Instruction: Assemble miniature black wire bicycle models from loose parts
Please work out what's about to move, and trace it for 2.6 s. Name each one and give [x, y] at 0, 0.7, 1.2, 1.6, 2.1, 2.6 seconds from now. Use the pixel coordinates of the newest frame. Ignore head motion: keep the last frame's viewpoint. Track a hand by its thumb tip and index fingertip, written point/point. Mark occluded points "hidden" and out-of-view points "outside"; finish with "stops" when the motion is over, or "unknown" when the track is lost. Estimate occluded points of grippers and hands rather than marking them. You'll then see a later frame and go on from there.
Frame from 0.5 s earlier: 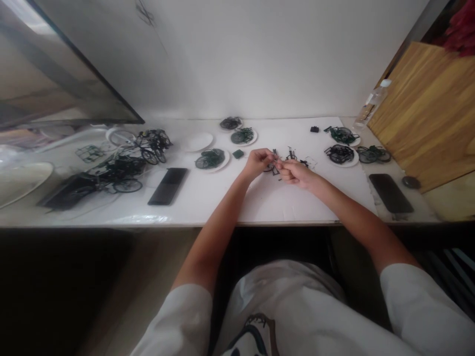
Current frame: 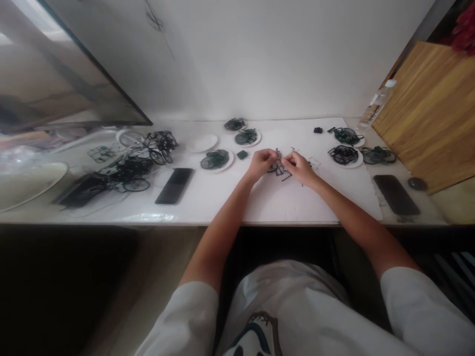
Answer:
right hand: [281, 160]/[285, 162] [278, 158]/[281, 170] [279, 161]/[282, 169] [283, 166]/[282, 168] [278, 162]/[281, 173] [278, 159]/[282, 169]

